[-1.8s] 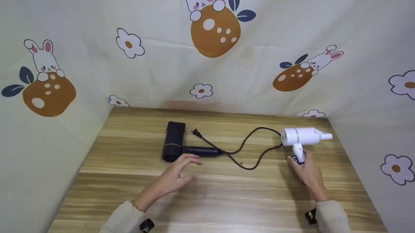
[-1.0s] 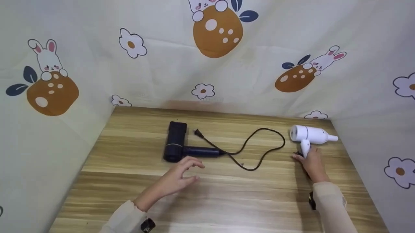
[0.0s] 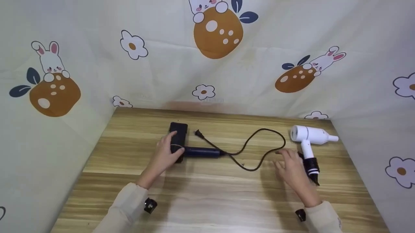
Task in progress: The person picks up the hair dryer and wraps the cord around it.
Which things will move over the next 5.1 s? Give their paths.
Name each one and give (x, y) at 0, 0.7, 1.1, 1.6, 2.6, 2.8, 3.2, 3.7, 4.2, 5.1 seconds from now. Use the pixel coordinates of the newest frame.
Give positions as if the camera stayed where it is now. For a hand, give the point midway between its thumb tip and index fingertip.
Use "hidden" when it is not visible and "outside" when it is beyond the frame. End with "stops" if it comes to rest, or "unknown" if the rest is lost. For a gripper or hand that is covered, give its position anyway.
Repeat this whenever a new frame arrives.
black hair dryer with cord: (178, 144) (179, 141) (178, 142) (181, 144) (185, 149) (185, 151) (189, 159) (184, 155) (181, 150) (193, 156)
left hand: (177, 142) (174, 140) (174, 142) (179, 142) (184, 144) (185, 145) (189, 153) (183, 150) (180, 144) (193, 151)
right hand: (273, 158) (249, 179) (250, 181) (256, 165) (234, 174) (238, 172) (248, 166) (249, 171) (243, 178) (256, 166)

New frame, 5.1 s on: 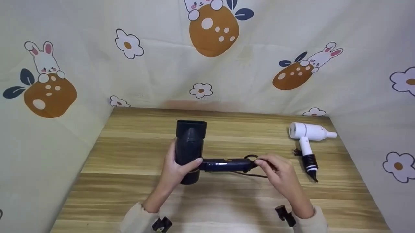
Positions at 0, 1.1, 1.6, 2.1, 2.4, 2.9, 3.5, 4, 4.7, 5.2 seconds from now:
black hair dryer with cord: (191, 155) (189, 153) (185, 146) (186, 146) (189, 148) (189, 148) (197, 155) (192, 152) (184, 145) (184, 145)
left hand: (191, 150) (188, 148) (185, 142) (186, 141) (189, 142) (189, 141) (197, 149) (192, 147) (183, 141) (184, 140)
right hand: (253, 164) (246, 166) (241, 174) (242, 178) (246, 180) (248, 174) (252, 155) (251, 152) (242, 172) (240, 177)

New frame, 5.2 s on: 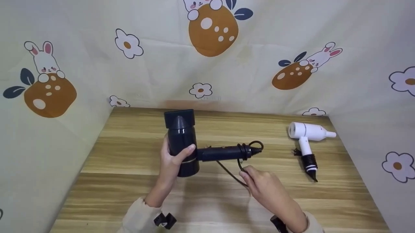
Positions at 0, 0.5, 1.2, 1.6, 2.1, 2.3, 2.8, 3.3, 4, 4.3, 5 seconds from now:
black hair dryer with cord: (184, 144) (183, 145) (193, 152) (197, 155) (195, 155) (190, 153) (186, 147) (181, 143) (178, 142) (184, 144) (198, 155)
left hand: (183, 140) (183, 140) (195, 147) (198, 151) (195, 151) (191, 150) (185, 144) (179, 139) (178, 138) (184, 140) (199, 150)
right hand: (240, 177) (246, 177) (246, 168) (250, 158) (248, 156) (248, 157) (244, 168) (236, 167) (244, 173) (242, 176) (244, 169)

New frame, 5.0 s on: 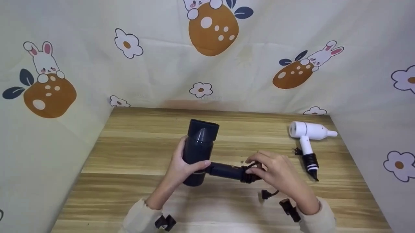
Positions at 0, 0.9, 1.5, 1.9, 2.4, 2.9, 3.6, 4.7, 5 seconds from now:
black hair dryer with cord: (198, 155) (189, 149) (180, 142) (185, 143) (188, 146) (192, 148) (204, 156) (199, 154) (199, 152)
left hand: (199, 150) (189, 146) (179, 138) (185, 140) (188, 141) (193, 143) (206, 151) (199, 150) (199, 148)
right hand: (244, 169) (243, 170) (232, 179) (235, 185) (241, 184) (245, 175) (242, 164) unknown

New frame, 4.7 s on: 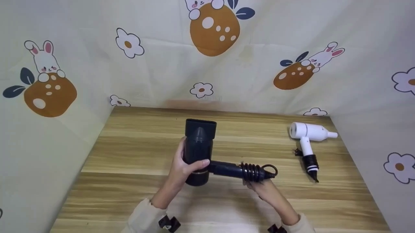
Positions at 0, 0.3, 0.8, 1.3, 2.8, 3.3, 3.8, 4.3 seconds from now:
black hair dryer with cord: (199, 154) (200, 152) (195, 151) (198, 153) (206, 165) (205, 164) (245, 134) (269, 135)
left hand: (200, 151) (199, 148) (195, 147) (198, 148) (207, 160) (205, 163) (194, 151) (194, 158)

